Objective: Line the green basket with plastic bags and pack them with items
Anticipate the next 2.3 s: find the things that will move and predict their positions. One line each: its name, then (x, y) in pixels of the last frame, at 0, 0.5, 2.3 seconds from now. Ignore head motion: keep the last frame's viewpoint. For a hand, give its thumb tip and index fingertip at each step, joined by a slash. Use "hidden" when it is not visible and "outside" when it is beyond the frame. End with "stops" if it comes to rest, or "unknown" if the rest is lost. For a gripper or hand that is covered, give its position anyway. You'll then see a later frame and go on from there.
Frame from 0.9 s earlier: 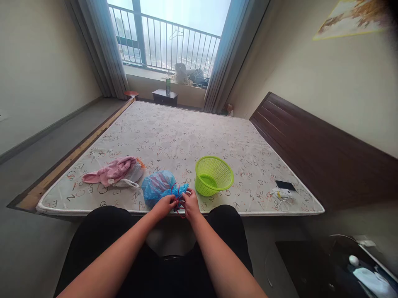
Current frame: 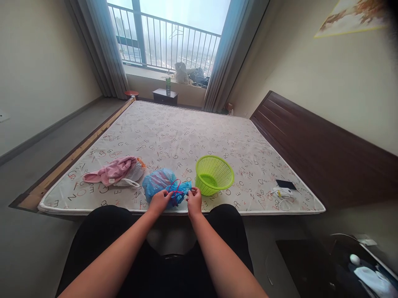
left hand: (173, 192)/(169, 198) (173, 189)/(173, 191) (178, 222)/(171, 223)
right hand: (190, 188)/(192, 189) (177, 195)/(173, 195) (199, 187)/(202, 185)

